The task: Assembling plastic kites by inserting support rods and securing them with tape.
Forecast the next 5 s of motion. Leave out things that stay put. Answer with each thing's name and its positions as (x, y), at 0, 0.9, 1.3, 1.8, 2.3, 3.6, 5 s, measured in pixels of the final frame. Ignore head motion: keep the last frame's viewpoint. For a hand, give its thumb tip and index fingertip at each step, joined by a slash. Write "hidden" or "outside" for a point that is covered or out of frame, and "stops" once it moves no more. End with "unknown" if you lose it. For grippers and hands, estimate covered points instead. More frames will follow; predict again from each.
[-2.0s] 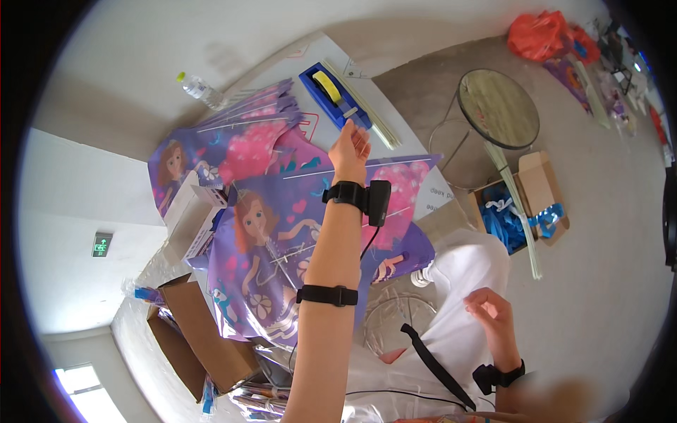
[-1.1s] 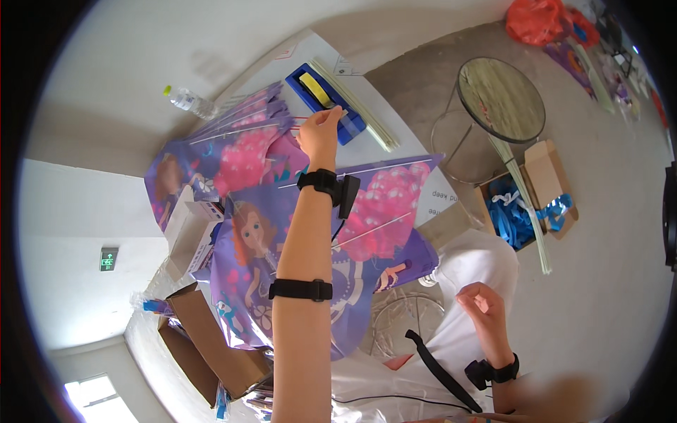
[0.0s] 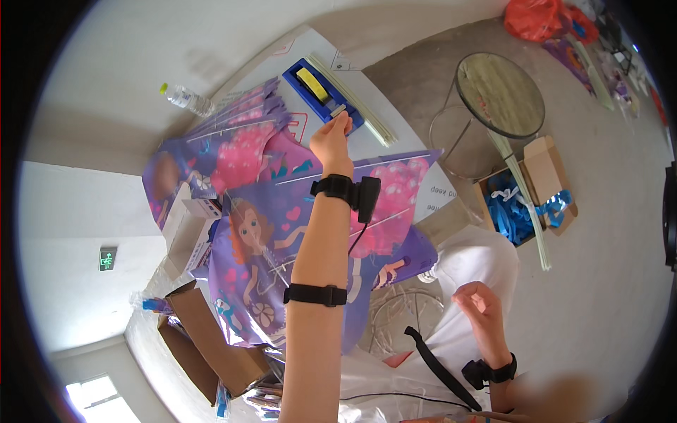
long strip of clear tape: (425, 239) (470, 232) (460, 229) (448, 232) (336, 177) (349, 172) (349, 173)
left hand: (343, 112)/(344, 115) (344, 111)/(348, 115) (341, 109)/(347, 118) (340, 123)/(340, 129) (230, 185)/(231, 179) (263, 186)/(263, 189) (268, 186)/(265, 190)
right hand: (457, 298)/(456, 299) (493, 268)/(494, 268) (489, 270)/(490, 269) (480, 276)/(481, 276) (465, 186)/(460, 183) (440, 160)/(447, 154) (442, 159)/(450, 150)

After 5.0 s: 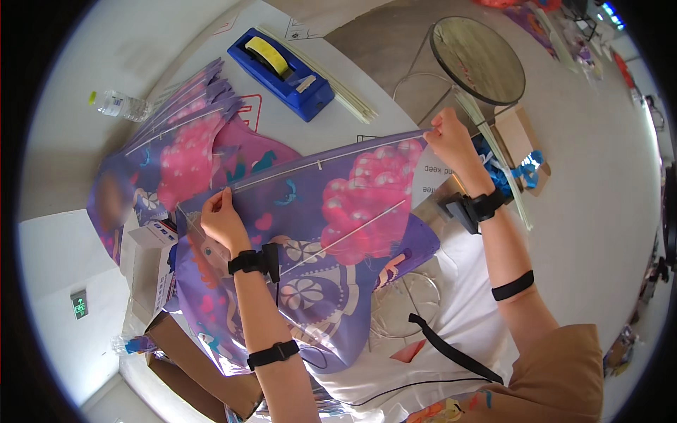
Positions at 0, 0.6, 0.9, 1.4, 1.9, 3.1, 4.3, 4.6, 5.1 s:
left hand: (226, 189)/(224, 194) (227, 190)/(211, 196) (225, 192)/(210, 196) (359, 184)/(346, 149) (353, 189)/(325, 156) (279, 206)/(248, 180) unknown
right hand: (428, 132)/(436, 122) (404, 121)/(400, 117) (451, 119)/(448, 113) (366, 143)/(358, 131) (350, 157)/(346, 142) (405, 138)/(408, 140) (308, 60)/(315, 57) (324, 91)/(327, 87) (322, 66)/(328, 57)

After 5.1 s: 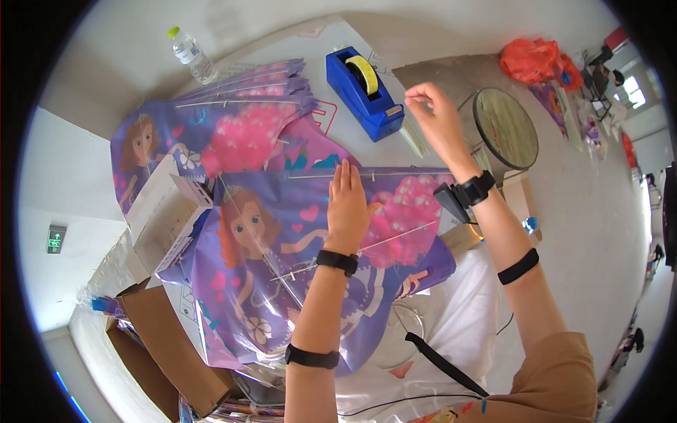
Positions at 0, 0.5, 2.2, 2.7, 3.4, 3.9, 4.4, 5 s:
right hand: (408, 100)/(413, 95) (366, 65)/(374, 62) (349, 73)/(362, 69) (347, 69)/(361, 69) (340, 55)/(359, 66) (369, 74)/(377, 70) (381, 49)/(389, 63) (386, 75)/(394, 88)

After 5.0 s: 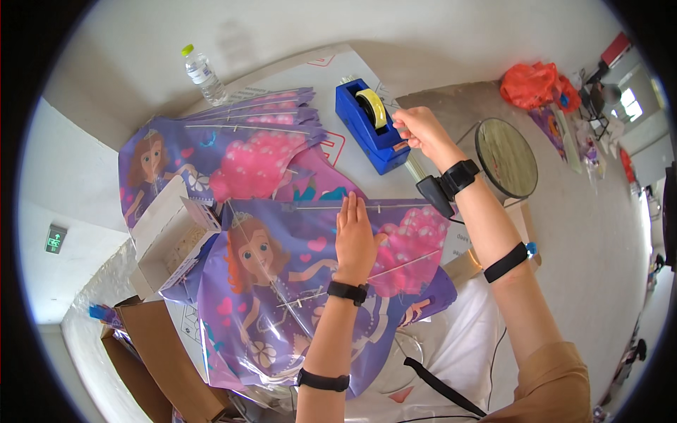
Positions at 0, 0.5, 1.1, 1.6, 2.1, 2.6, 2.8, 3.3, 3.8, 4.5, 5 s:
short piece of clear tape: hidden hidden (400, 153) (403, 153) (405, 156) (411, 201) (415, 202) (401, 205) (399, 204) (406, 204) hidden
left hand: (381, 235)/(359, 199) (384, 235)/(360, 199) (380, 234)/(356, 197) (380, 234)/(357, 196) (380, 235)/(357, 197) (377, 235)/(355, 197) (381, 224)/(376, 187) (386, 225)/(394, 198) (386, 224)/(395, 204) (394, 220)/(398, 199) (408, 232)/(403, 204)
right hand: (392, 109)/(399, 123) (386, 124)/(397, 118) (408, 156)/(417, 150) (404, 153)/(406, 160) (406, 157)/(408, 165) (415, 204)/(414, 206) (415, 211)/(415, 212) (406, 208)/(420, 202) (404, 201)/(417, 197) (408, 203)/(417, 202) (439, 193)/(440, 197)

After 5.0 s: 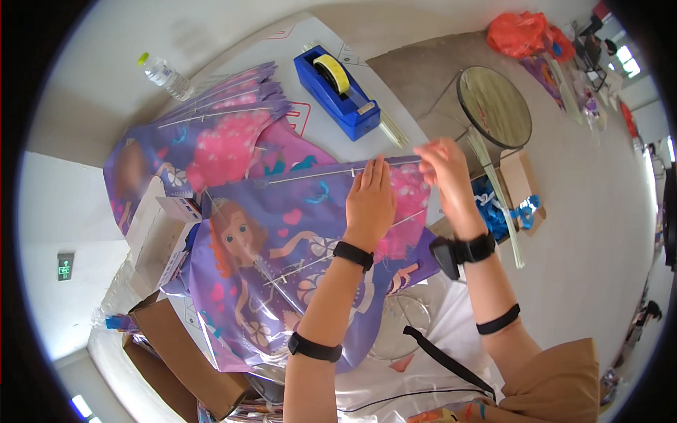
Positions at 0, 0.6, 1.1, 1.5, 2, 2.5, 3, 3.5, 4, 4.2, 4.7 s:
short piece of clear tape: hidden hidden (378, 108) (368, 152) (330, 172) (332, 171) hidden hidden hidden hidden hidden
left hand: (393, 193)/(384, 164) (337, 195)/(333, 184) (339, 201)/(330, 187) (327, 193)/(319, 175) (322, 186)/(322, 165) (325, 186)/(331, 167) (323, 183)/(333, 166) (361, 206)/(340, 168) (360, 206)/(337, 169) (356, 207)/(337, 171) (301, 200)/(272, 175)
right hand: (418, 149)/(421, 152) (358, 93)/(368, 100) (378, 110)/(386, 121) (369, 152)/(371, 155) (334, 171)/(351, 164) (337, 170)/(352, 166) (347, 190)/(348, 195) (399, 184)/(394, 166) (393, 206)/(379, 180) (387, 210)/(373, 186) (390, 196)/(405, 159)

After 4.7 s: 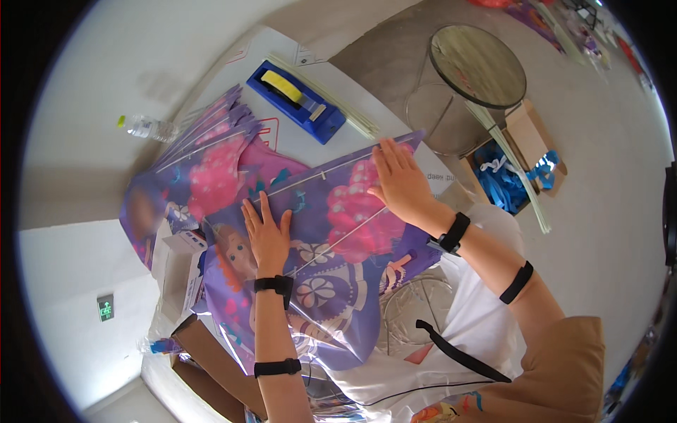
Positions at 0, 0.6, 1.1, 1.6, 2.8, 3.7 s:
purple princess kite: (313, 250) (313, 250) (309, 253) (313, 251) (334, 246) (303, 279)
left hand: (289, 211)/(256, 195) (289, 215)/(252, 199) (330, 365)/(315, 350) (327, 385)/(314, 375) (359, 311)/(329, 295) (261, 339)/(248, 337)
right hand: (371, 190)/(377, 149) (362, 183)/(367, 137) (352, 189)/(339, 162) (336, 188)/(323, 166) (389, 190)/(384, 184) (247, 317)/(244, 321)

